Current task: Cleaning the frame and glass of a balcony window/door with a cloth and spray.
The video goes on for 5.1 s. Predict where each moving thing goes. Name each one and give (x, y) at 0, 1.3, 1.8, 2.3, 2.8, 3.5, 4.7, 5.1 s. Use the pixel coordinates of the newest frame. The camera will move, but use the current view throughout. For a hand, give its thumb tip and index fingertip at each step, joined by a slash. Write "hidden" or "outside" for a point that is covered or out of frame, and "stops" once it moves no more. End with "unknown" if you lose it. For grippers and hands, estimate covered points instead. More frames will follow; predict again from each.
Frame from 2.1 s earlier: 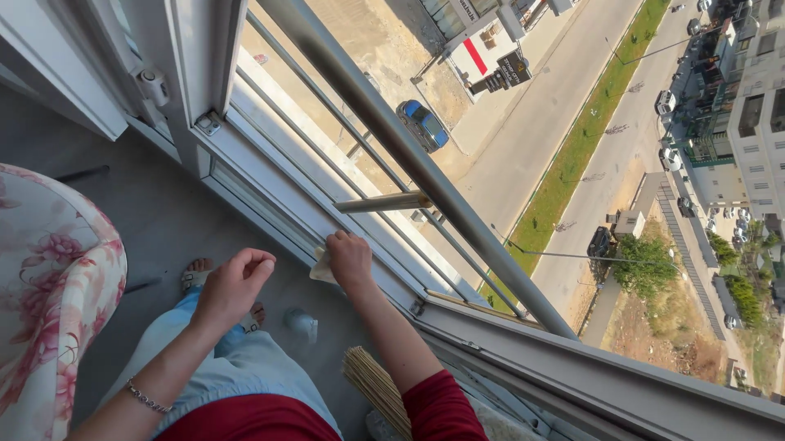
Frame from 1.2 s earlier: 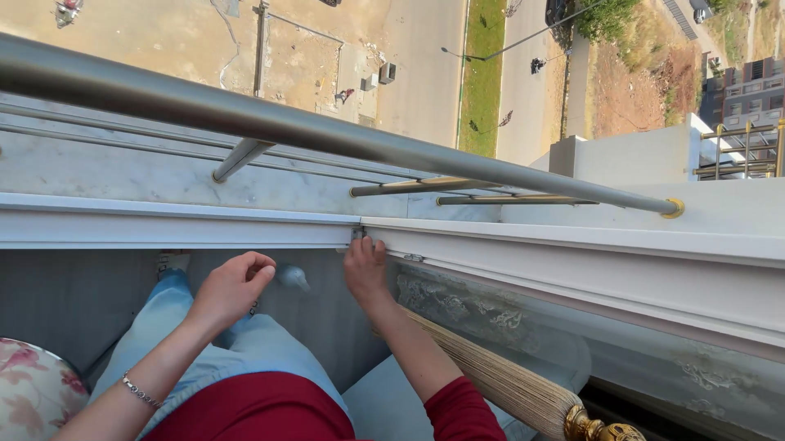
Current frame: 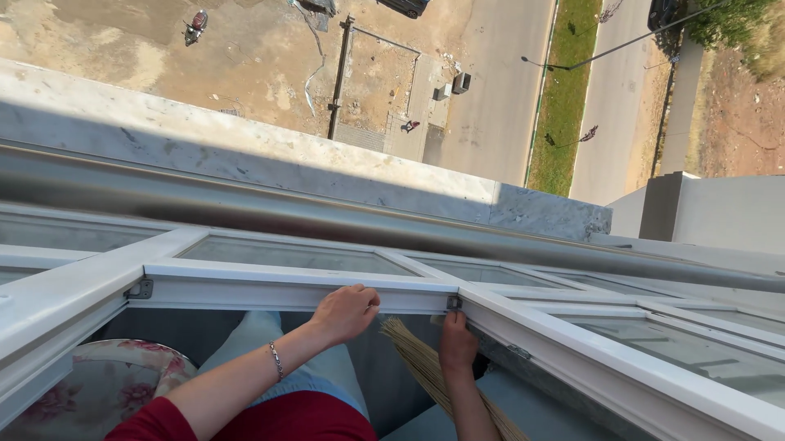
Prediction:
white cleaning wipe: (439, 320) (382, 338) (399, 360) (445, 284) (372, 289) (316, 290) (132, 306) outside
left hand: (375, 307)/(373, 305) (369, 330)/(370, 308) (386, 383)/(392, 369) (384, 384)/(383, 364) (369, 385)/(372, 367) (294, 386)/(298, 370) (242, 363)/(238, 350) (250, 345)/(252, 329)
right hand: (453, 323)/(453, 317) (406, 342)/(407, 334) (435, 380)/(433, 361) (436, 312)/(450, 300) (368, 312)/(365, 299) (321, 312)/(318, 292) (110, 305)/(95, 276) unknown

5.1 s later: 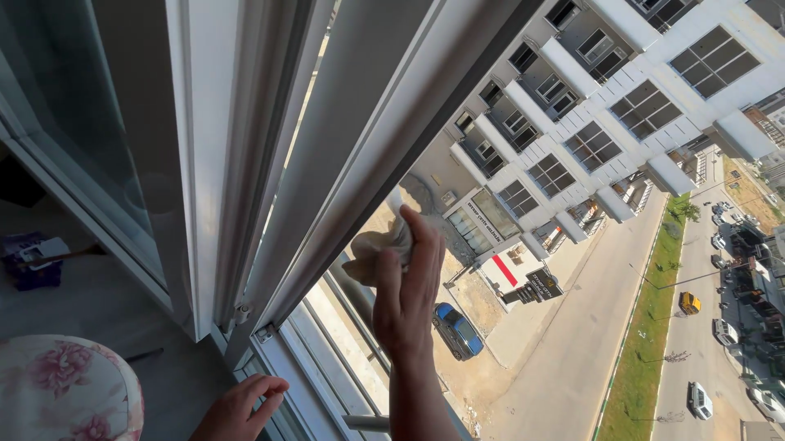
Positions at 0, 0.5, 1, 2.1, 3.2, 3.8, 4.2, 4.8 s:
white cleaning wipe: (380, 249) (309, 245) (308, 165) (235, 307) (213, 373) (154, 197) (121, 274) (63, 331)
left hand: (278, 399)/(284, 390) (248, 399)/(257, 391) (222, 395)/(232, 383) outside/(167, 432) (187, 347)/(201, 344) (200, 244)/(160, 200) (135, 312)/(127, 271) (73, 364)/(74, 334)
right hand: (394, 250)/(405, 212) (302, 255)/(313, 234) (306, 192)/(303, 159) (230, 305)/(236, 303) (226, 384)/(236, 349) (223, 330)/(223, 320) (185, 380)/(192, 370) outside

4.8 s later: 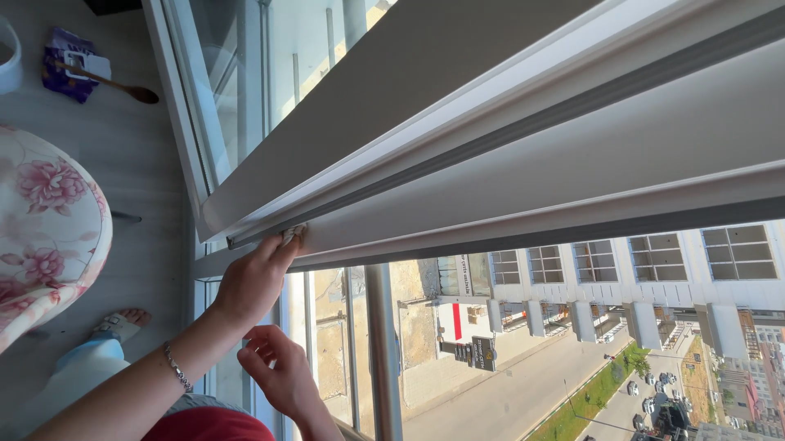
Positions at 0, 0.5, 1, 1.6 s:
white cleaning wipe: (292, 234) (268, 280) (239, 278) (236, 293)
left hand: (282, 260)/(299, 240) (251, 306)/(261, 290) (235, 277)/(241, 272) (225, 280)/(227, 270)
right hand: (244, 357)/(250, 347) (212, 380)/(218, 372) (221, 377)/(224, 366) (221, 377)/(223, 369)

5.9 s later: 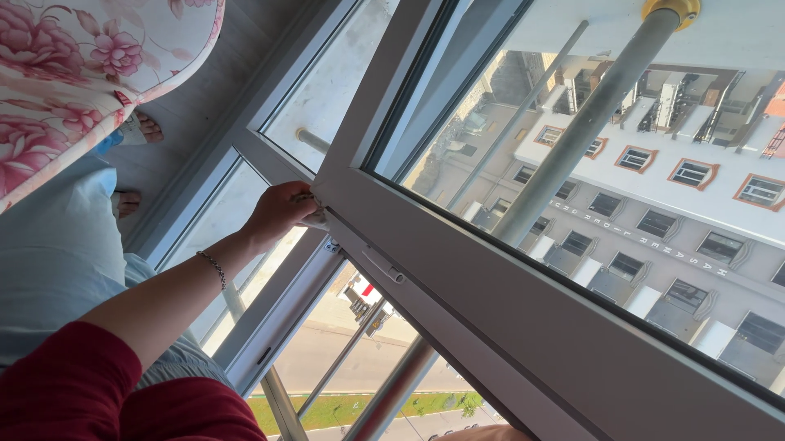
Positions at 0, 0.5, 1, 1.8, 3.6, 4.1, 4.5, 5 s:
white cleaning wipe: (313, 214) (292, 197) (348, 183) (338, 251) hidden outside outside outside
left hand: (316, 209)/(321, 203) (292, 211)/(303, 201) (338, 193)/(344, 182) (313, 236)/(324, 230) (602, 290)/(617, 286) outside outside outside

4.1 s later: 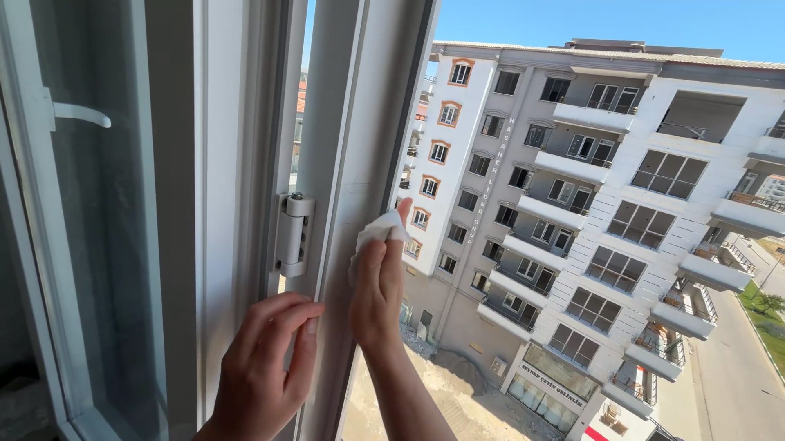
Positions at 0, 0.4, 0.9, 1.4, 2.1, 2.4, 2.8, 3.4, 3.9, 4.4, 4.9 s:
white cleaning wipe: (380, 236) (410, 291) (405, 420) outside (276, 301) (251, 304) (284, 300) (285, 317) (279, 328) (264, 346) (296, 344)
left hand: (312, 327)/(315, 307) (316, 388)/(318, 377) (383, 414)/(365, 392) outside/(374, 426) (262, 356)/(253, 316) (263, 364)/(257, 322) (269, 374)/(269, 333) (297, 384)/(287, 330) (286, 400)/(291, 364) (280, 407)/(279, 390) (237, 432)/(232, 417)
right hand: (381, 240)/(384, 213) (455, 263)/(420, 229) (451, 364)/(399, 337) (442, 367)/(436, 350) (267, 312)/(284, 297) (259, 314)/(264, 297) (284, 306)/(287, 286) (288, 224)/(286, 210) (283, 302)/(280, 287) (297, 297)/(283, 281) (303, 301)/(294, 285)

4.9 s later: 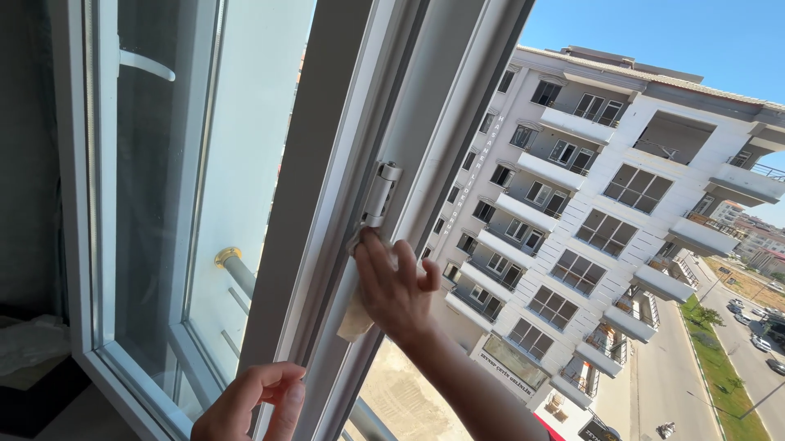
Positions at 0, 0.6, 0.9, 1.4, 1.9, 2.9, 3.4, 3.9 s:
white cleaning wipe: (356, 309) (396, 391) (395, 340) (396, 344) (388, 348) (424, 286) outside hidden
left hand: (298, 383)/(291, 368) (384, 336)/(373, 331) (382, 307)/(380, 282) (403, 268)/(375, 235) (397, 301)/(392, 300) (348, 243)/(343, 225) (273, 92)/(237, 22) (266, 106)/(229, 35)
right hand: (362, 269)/(359, 253) (406, 338)/(397, 338) (431, 294)/(417, 292) (425, 310)/(401, 316) (435, 281)/(459, 246) (372, 223)/(359, 217) outside unknown

